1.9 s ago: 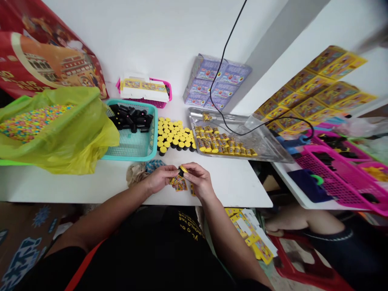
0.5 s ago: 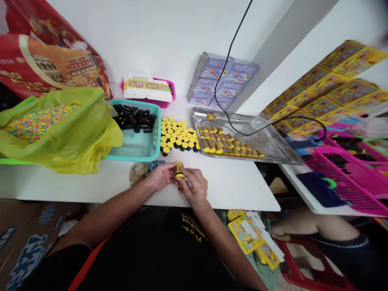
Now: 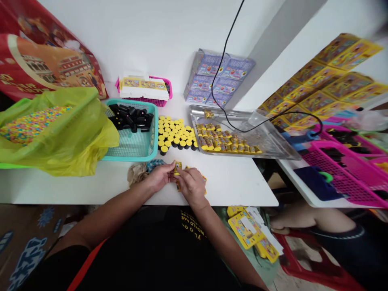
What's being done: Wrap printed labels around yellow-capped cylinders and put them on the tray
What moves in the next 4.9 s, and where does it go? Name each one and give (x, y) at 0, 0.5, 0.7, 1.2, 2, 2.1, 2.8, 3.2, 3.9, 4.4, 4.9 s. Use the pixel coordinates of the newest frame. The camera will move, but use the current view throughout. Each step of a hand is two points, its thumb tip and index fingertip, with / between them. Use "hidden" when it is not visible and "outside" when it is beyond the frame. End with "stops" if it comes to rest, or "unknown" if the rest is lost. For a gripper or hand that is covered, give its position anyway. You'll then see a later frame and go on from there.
black cylinder with yellow cap: (178, 170) (178, 171) (176, 171) (178, 170) (177, 170) (176, 169) (178, 169) (177, 170) (178, 171) (175, 172) (228, 146)
yellow printed label: (178, 167) (178, 168) (177, 167) (178, 166) (176, 166) (176, 166) (177, 166) (177, 167) (177, 168) (174, 170) (228, 145)
left hand: (178, 163)/(179, 168) (179, 166)/(181, 169) (179, 165)/(178, 170) (179, 166)/(179, 170) (177, 163)/(176, 167) (176, 163)/(174, 166) (178, 164)/(178, 167) (179, 167)/(175, 170) (181, 169)/(179, 170) (183, 171)/(176, 169) (184, 173)/(178, 175)
right hand: (177, 176)/(175, 169) (178, 177)/(177, 167) (177, 177)/(176, 167) (177, 176)/(176, 166) (180, 174)/(179, 167) (178, 174)/(178, 167) (178, 175)/(180, 166) (179, 175)/(178, 169) (180, 174)/(178, 172) (176, 177)/(177, 169) (222, 144)/(228, 145)

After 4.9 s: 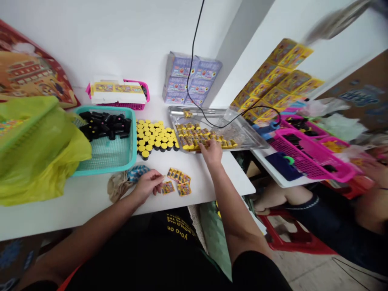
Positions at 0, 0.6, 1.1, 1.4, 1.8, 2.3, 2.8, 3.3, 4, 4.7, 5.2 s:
black cylinder with yellow cap: (145, 155) (145, 155) (145, 155) (145, 155) (145, 156) (151, 155) (165, 173) (165, 172) (161, 171) stops
yellow printed label: (174, 174) (174, 176) (163, 174) (158, 171) (160, 179) (161, 178) (160, 177) (161, 176) (160, 176) (162, 179) (162, 179)
left hand: (167, 178)/(161, 181) (165, 184)/(162, 187) (165, 174)/(162, 181) (162, 172)/(158, 179) (167, 182)/(156, 185) (166, 181)/(157, 183) (166, 180)/(160, 181) (166, 180)/(162, 178) (164, 178)/(160, 179) stops
right hand: (201, 144)/(206, 144) (179, 175)/(180, 176) (166, 175)/(167, 172) (163, 170)/(162, 167) (144, 159)/(149, 153) (151, 156)/(154, 151) (166, 170)/(169, 165) (166, 170)/(169, 165) (161, 168)/(166, 168) stops

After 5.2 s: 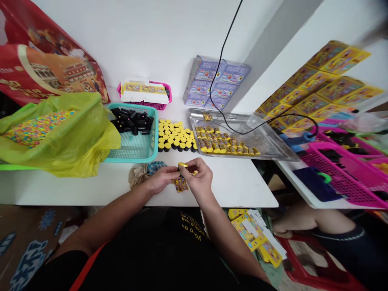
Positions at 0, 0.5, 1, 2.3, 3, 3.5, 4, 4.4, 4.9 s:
yellow printed label: (181, 175) (179, 175) (179, 177) (180, 172) (176, 165) (179, 167) stops
left hand: (180, 173)/(184, 174) (183, 180)/(184, 175) (183, 179)/(184, 178) (177, 165)/(181, 173) (176, 162)/(177, 167) (177, 164)/(179, 171) (179, 167)/(179, 170) (178, 165)/(179, 167) (179, 167)/(180, 171)
right hand: (181, 164)/(187, 167) (180, 166)/(185, 168) (180, 170)/(177, 167) (181, 176)/(184, 171) (176, 176)/(175, 168) (178, 177)/(175, 170) (179, 177)/(178, 170) stops

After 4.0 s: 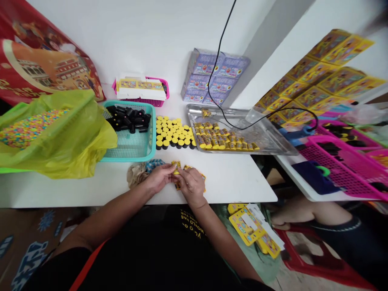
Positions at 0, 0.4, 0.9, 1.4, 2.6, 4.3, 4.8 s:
left hand: (178, 165)/(178, 168) (176, 163)/(178, 165) (178, 165)/(178, 169) (179, 166)/(179, 170) (176, 165)/(176, 168) (153, 172)/(155, 172) (149, 169)/(152, 165)
right hand: (178, 175)/(176, 168) (176, 174)/(176, 166) (178, 175)/(177, 168) (178, 174)/(177, 169) (179, 172)/(177, 168) (187, 175)/(185, 177) (177, 185)/(180, 179)

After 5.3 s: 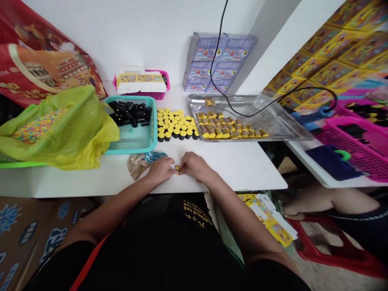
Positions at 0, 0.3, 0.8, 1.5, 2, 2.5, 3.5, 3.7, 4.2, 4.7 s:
black cylinder with yellow cap: (176, 133) (176, 133) (176, 133) (176, 133) (176, 133) (182, 131) (182, 143) (181, 145) (179, 149) (181, 150)
yellow printed label: (179, 168) (181, 166) (188, 162) (197, 156) (187, 155) (179, 153) (179, 151) (178, 152) (180, 153) (182, 157)
left hand: (175, 171)/(174, 165) (177, 169)/(177, 165) (182, 165)/(182, 167) (157, 163)/(157, 162) (186, 158)/(183, 163) (184, 156)/(176, 157) (186, 156)/(182, 154) (187, 157)/(182, 155) (186, 157)/(182, 156) (186, 158)/(184, 158)
right hand: (180, 173)/(183, 168) (183, 168)/(183, 165) (193, 162)/(189, 162) (200, 154)/(199, 158) (193, 147)/(192, 151) (179, 136)/(183, 133) (184, 143)/(190, 144) (184, 144)/(190, 145) (181, 150)/(189, 152) (186, 153)/(185, 150)

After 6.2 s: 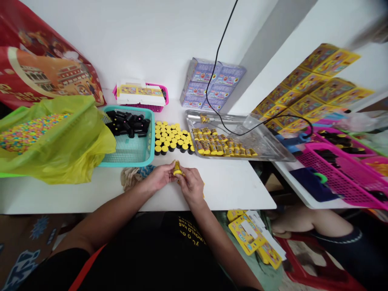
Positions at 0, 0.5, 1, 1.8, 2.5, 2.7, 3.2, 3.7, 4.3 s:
left hand: (176, 161)/(179, 164) (178, 164)/(179, 167) (176, 164)/(180, 166) (179, 165)/(179, 168) (179, 165)/(179, 168) (179, 165)/(176, 169) (180, 168)/(177, 169) (181, 169)/(180, 171) (179, 167)/(178, 172)

